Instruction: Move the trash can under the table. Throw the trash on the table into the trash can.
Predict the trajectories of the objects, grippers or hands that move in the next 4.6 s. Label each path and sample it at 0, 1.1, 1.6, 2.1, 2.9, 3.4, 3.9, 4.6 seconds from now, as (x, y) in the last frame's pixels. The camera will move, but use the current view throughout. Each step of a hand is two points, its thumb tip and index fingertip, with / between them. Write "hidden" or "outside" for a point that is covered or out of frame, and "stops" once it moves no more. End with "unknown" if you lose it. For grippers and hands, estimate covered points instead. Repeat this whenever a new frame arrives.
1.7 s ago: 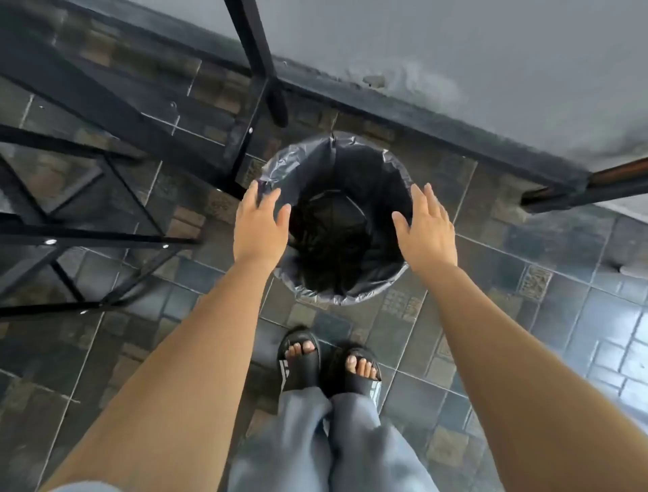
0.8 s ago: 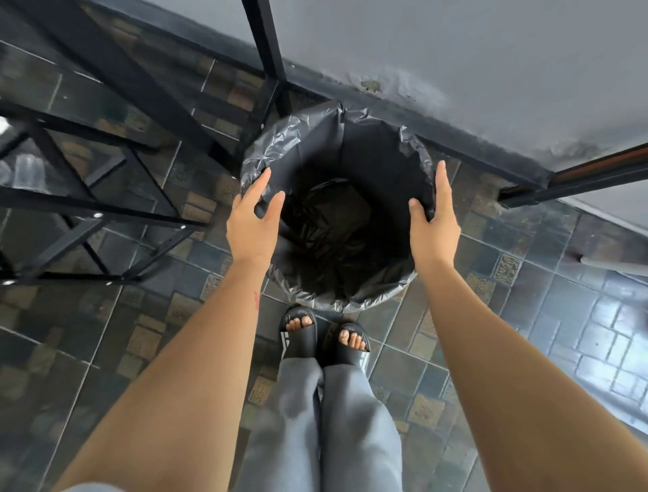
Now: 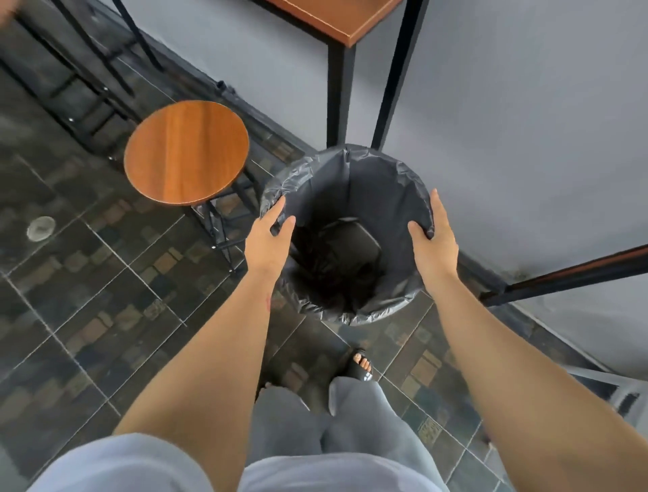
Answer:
trash can with black liner: (347, 234) outside outside (31, 2) (107, 0) (132, 5) (139, 8) (104, 6)
left hand: (290, 214)/(282, 196) outside outside outside outside outside outside outside
right hand: (413, 221)/(437, 188) (33, 173)/(33, 131) (32, 53)/(52, 25) (86, 13)/outside (153, 17)/(182, 9) outside outside outside

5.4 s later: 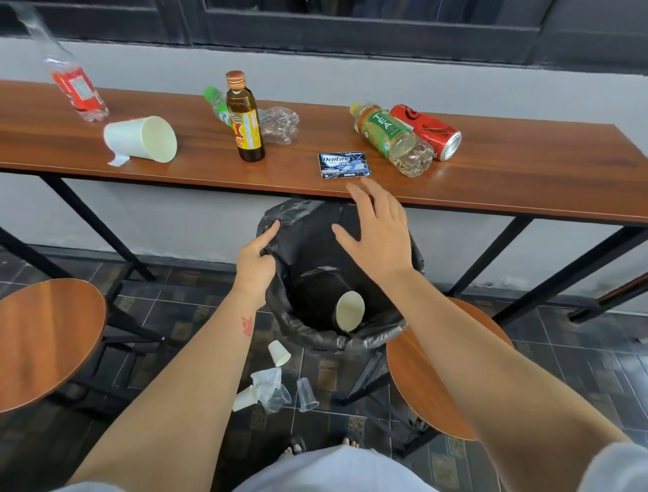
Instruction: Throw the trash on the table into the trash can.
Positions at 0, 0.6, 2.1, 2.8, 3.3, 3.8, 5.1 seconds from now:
trash can with black liner: (336, 274) (320, 267) (337, 263) (345, 265) (341, 272) (352, 281) (345, 267)
blue gum pack: (343, 164) (330, 180) (324, 288) stops
green-label tea bottle: (392, 139) (392, 139) (385, 134) (377, 165) (366, 227) (278, 290) (278, 290)
red soda can: (426, 132) (426, 132) (426, 132) (426, 132) (426, 132) (426, 132) (348, 158)
left hand: (266, 262)/(278, 224) (250, 258)/(259, 220) (266, 248)/(276, 212) (272, 256)/(279, 215) (275, 261)/(281, 222) (280, 264)/(294, 224) (275, 257)/(284, 222)
right hand: (338, 223)/(353, 188) (326, 196)/(339, 164) (392, 166)/(412, 130) (394, 197)/(409, 161) (392, 262)/(407, 229) (367, 280)/(376, 255) (354, 183)/(367, 144)

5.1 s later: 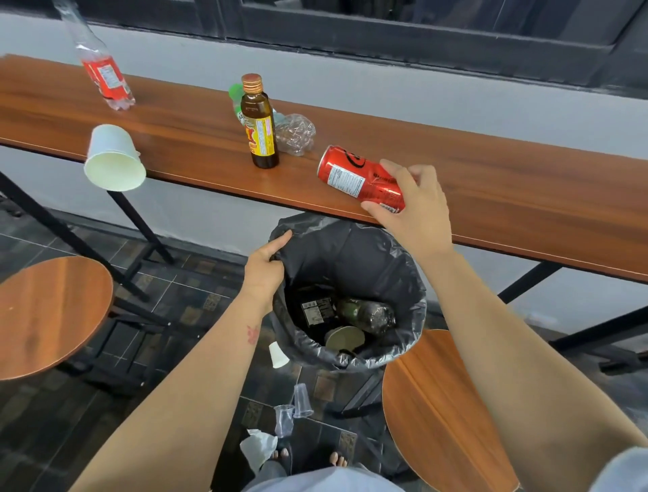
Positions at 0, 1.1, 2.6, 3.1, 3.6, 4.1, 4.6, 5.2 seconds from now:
trash can with black liner: (347, 290) (244, 284) (243, 276) (237, 281) (248, 266) (252, 256) (230, 279) (171, 331)
red soda can: (361, 179) (201, 293) stops
brown glass bottle with yellow label: (258, 123) (258, 123) (277, 267) (266, 293) stops
crushed clear bottle with green cap: (281, 128) (281, 128) (281, 128) (281, 128) (281, 128) (269, 123) (254, 156) (211, 289)
left hand: (275, 271)/(290, 234) (167, 269)/(188, 227) (164, 256)/(183, 217) (166, 262)/(182, 223) (178, 247)/(195, 213) (183, 239)/(198, 207) (152, 273)/(165, 231) (77, 322)/(93, 275)
right hand: (367, 204)/(386, 164) (245, 225)/(266, 189) (230, 283)/(238, 246) (245, 214)/(264, 192) (268, 147)/(292, 110) (277, 146)/(285, 117) (259, 191)/(271, 159) (212, 322)/(214, 287)

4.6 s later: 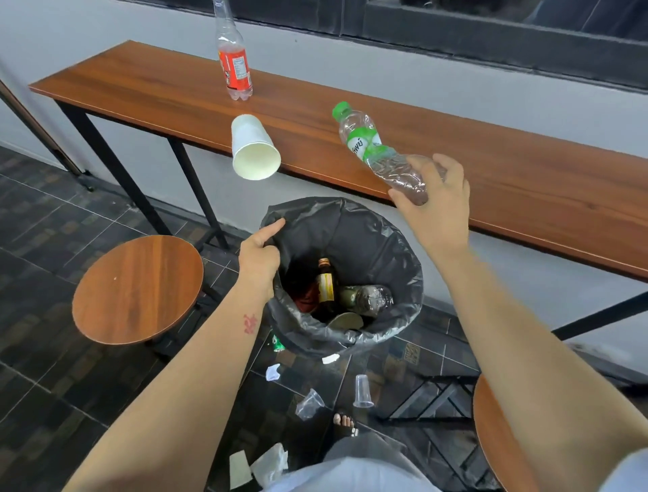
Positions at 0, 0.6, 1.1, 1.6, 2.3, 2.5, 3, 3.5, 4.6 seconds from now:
trash can with black liner: (342, 276) (297, 321) (271, 291) (257, 255) (230, 242) (210, 238) (179, 229) (177, 231) (184, 229)
crushed clear bottle with green cap: (380, 155) (319, 278) (180, 221) stops
white paper cup with tissue: (254, 148) (254, 148) (254, 148) (249, 142) (254, 108) (216, 137) (208, 211) (206, 233) (206, 233)
left hand: (270, 262)/(285, 223) (215, 303)/(230, 259) (189, 281)/(200, 243) (181, 248)/(187, 212) (154, 236)/(161, 197) (132, 233)/(138, 194) (94, 231)/(101, 198) (109, 212)/(100, 194) (111, 213)/(103, 192)
right hand: (393, 192)/(409, 161) (334, 318)/(336, 283) (272, 226)/(288, 185) (239, 167)/(249, 126) (227, 125)/(260, 92) (190, 160)/(215, 118) (182, 230)/(190, 188) (190, 144)/(202, 130) (224, 76)/(254, 66)

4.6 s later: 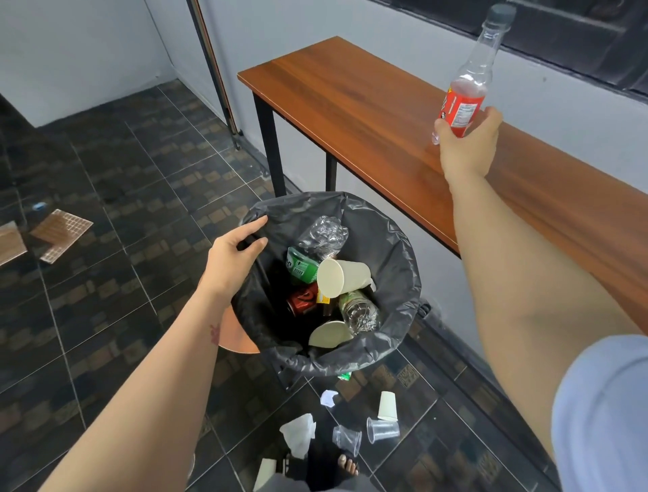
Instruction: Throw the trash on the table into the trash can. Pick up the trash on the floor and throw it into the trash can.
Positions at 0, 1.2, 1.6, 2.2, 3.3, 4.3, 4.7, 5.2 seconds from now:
trash can with black liner: (326, 282) (328, 282) (324, 280) (319, 287) outside (203, 487) (209, 431) (213, 427)
clear soda bottle with red label: (470, 89) (306, 327) (216, 451) stops
left hand: (266, 241)/(267, 217) (263, 244)/(266, 218) (263, 244)/(265, 217) (263, 254)/(264, 233) outside outside/(154, 487) (177, 443)/(171, 433) (183, 436)/(173, 426)
right hand: (442, 118)/(484, 110) (306, 297)/(328, 274) (373, 280)/(398, 249) (393, 286)/(406, 261) outside (240, 455)/(243, 432) (237, 407)/(239, 392) (238, 411)/(239, 391)

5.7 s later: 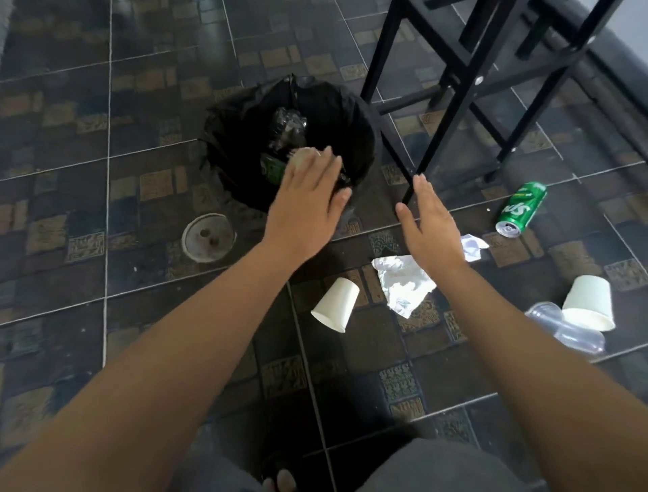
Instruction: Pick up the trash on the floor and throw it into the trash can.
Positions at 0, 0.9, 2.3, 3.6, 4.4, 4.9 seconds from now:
small white paper cup: (336, 304) (362, 278) (281, 186) (281, 186) (281, 186) hidden
crumpled white tissue: (403, 283) (402, 286) hidden hidden (304, 177) (304, 177)
small crumpled purple-white wrapper: (473, 246) (473, 246) (473, 246) (470, 246) (436, 158) (271, 133)
dented clear plastic cup: (504, 311) (504, 311) (504, 311) (480, 299) (496, 200) (344, 96)
left hand: (344, 190)/(334, 160) (369, 296)/(366, 254) (343, 171)/(326, 145) (454, 260)/(472, 248) (438, 173)/(440, 163) (281, 144)/(271, 134)
right hand: (401, 205)/(419, 177) (422, 301)/(412, 280) (392, 190)/(390, 166) (479, 315)/(493, 280) (469, 210)/(508, 201) (327, 108)/(359, 96)

